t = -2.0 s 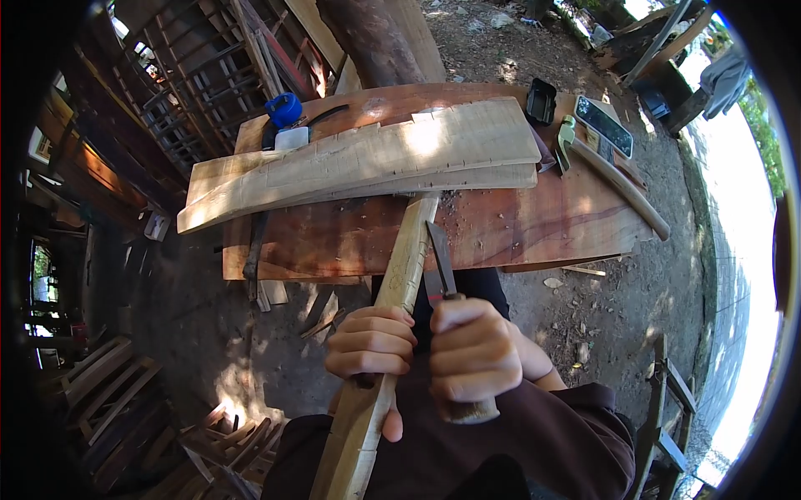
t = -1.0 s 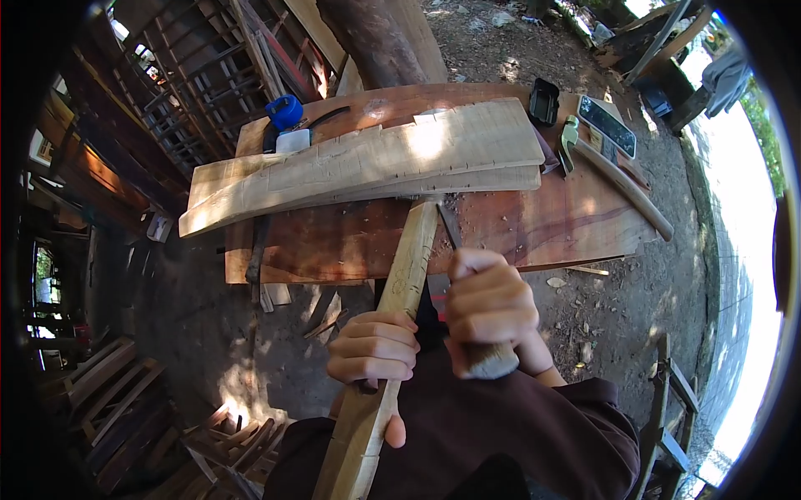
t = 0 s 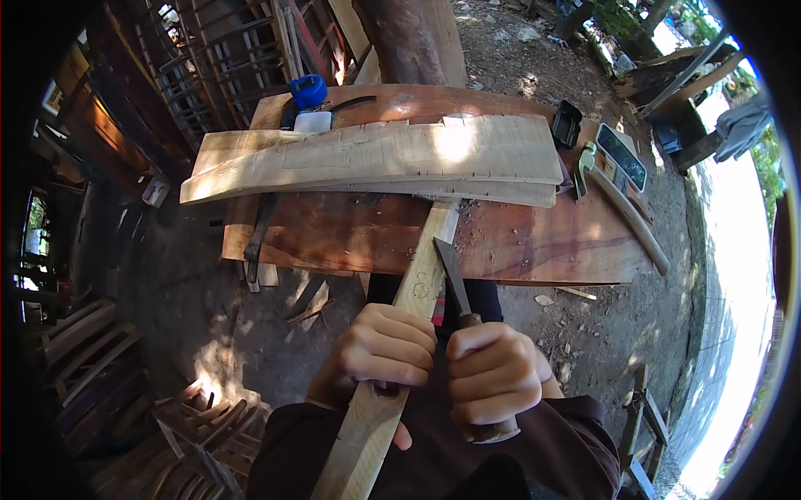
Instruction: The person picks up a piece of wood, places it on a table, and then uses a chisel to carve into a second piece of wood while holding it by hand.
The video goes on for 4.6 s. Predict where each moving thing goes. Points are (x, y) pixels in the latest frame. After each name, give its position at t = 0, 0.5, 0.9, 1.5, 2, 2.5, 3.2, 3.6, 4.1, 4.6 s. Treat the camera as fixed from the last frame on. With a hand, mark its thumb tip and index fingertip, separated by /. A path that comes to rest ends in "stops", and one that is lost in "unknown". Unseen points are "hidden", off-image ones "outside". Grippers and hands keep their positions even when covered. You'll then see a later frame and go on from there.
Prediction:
long narrow wooden piece with a knot: (414, 301) (413, 302) (416, 303) (431, 291) (419, 314) (424, 313) (424, 317) (424, 318) (428, 319) (422, 330)
wooden-handled chisel: (468, 317) (466, 247) (469, 296) (509, 303) (517, 314) (520, 306) (520, 306) (518, 306) (520, 315) (508, 327)
left hand: (409, 449)/(421, 380) (410, 450)/(422, 382) (409, 444)/(420, 378) (392, 367)/(363, 317) (351, 331)/(342, 286) (347, 314)/(330, 261) (347, 308)/(322, 243) (352, 312)/(320, 239) (366, 345)/(334, 264) (398, 439)/(410, 396)
right hand: (459, 409)/(477, 389) (444, 359)/(475, 337) (459, 406)/(478, 381) (424, 392)/(405, 356) (421, 390)/(400, 358) (441, 389)/(402, 360) (436, 389)/(404, 360) (434, 386)/(407, 359) (434, 393)/(414, 361) (489, 391)/(505, 364)

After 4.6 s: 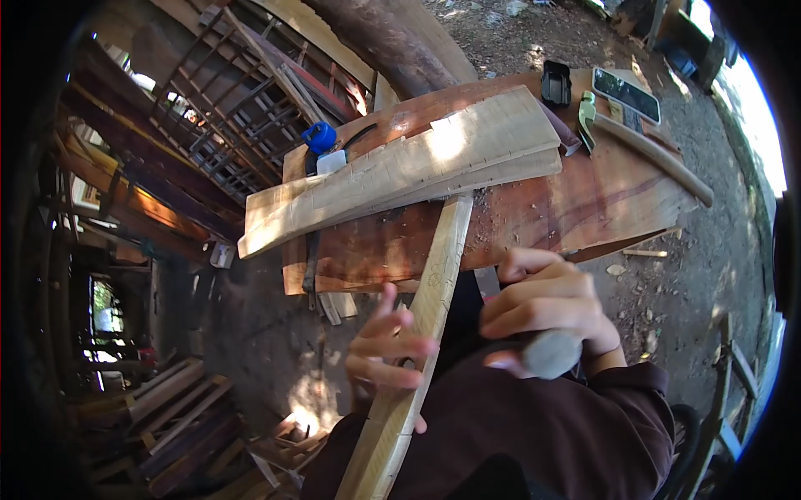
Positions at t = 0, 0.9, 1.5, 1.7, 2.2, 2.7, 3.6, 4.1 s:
long narrow wooden piece with a knot: (427, 315) (432, 298) (427, 300) (427, 299) (425, 300) (423, 299) (411, 303) (412, 303)
wooden-handled chisel: (492, 297) (472, 313) (476, 279) (484, 305) (488, 242) (482, 234) (459, 293) (463, 287)
left hand: (423, 420)/(414, 373) (431, 378)/(420, 361) (434, 396)/(429, 373) (428, 392)/(424, 369) (432, 396)/(427, 374) (431, 399)/(425, 374) (367, 400)/(388, 371) (368, 399)/(387, 370)
right hand: (484, 363)/(493, 334) (454, 420)/(471, 403) (452, 396)/(464, 375) (465, 404)/(486, 383) (466, 357)/(481, 331) (459, 343)/(478, 323) (431, 381)/(456, 376) (417, 383)/(452, 366)

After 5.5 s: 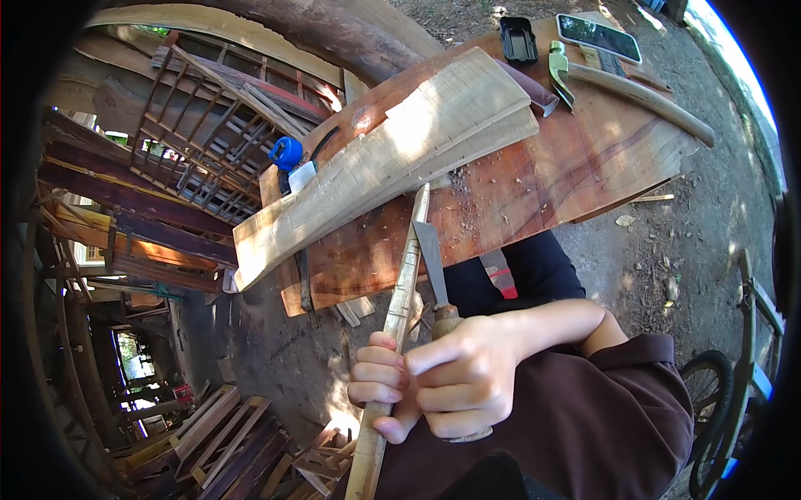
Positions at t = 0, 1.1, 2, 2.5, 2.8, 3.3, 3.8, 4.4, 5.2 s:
long narrow wooden piece with a knot: (397, 320) (400, 330) (407, 328) (404, 327) (401, 327) (405, 328) (402, 328) (401, 328) (383, 328)
wooden-handled chisel: (444, 310) (443, 229) (459, 331) (458, 314) (451, 291) (453, 289) (450, 275) (448, 251) (431, 314)
left hand: (377, 429)/(390, 394) (386, 443)/(398, 405) (420, 433)/(414, 402) (418, 434)/(412, 401) (411, 435)/(401, 398) (419, 439)/(395, 397) (414, 438)/(391, 396) (412, 439)/(393, 395) (353, 430)/(367, 391)
right hand: (413, 419)/(450, 388) (420, 356)/(443, 332) (439, 429)/(472, 413) (461, 425)/(474, 409) (438, 411)/(461, 391) (445, 394)/(468, 372) (444, 392)/(460, 373) (436, 370)/(461, 343) (424, 412)/(433, 397)

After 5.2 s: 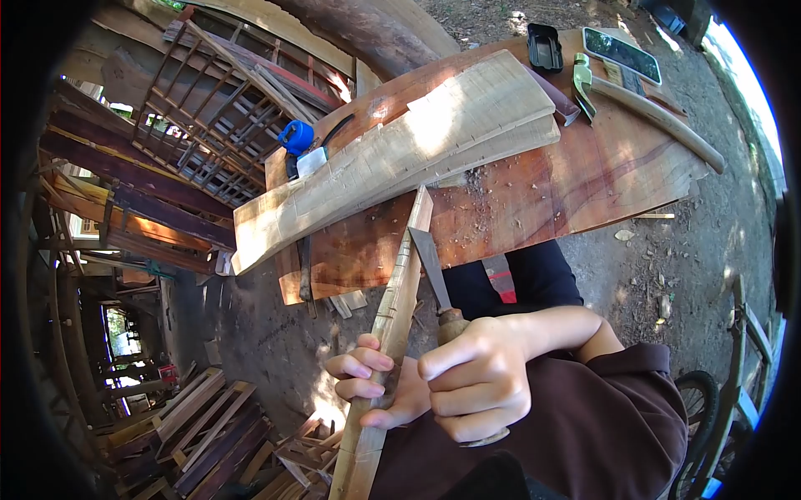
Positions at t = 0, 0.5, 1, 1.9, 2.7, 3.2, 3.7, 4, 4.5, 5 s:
wooden-handled chisel: (448, 314) (441, 270) (447, 291) (446, 293) (441, 270) (443, 296) (445, 275) (446, 279) (436, 314) (440, 274)
right hand: (437, 414)/(444, 398) (422, 379)/(437, 365) (430, 397)/(444, 372) (437, 393)/(449, 375) (434, 381)/(443, 368) (424, 397)/(440, 379) (427, 383)/(442, 354) (430, 390)/(442, 370) (427, 417)/(438, 397) (419, 373)/(432, 360)

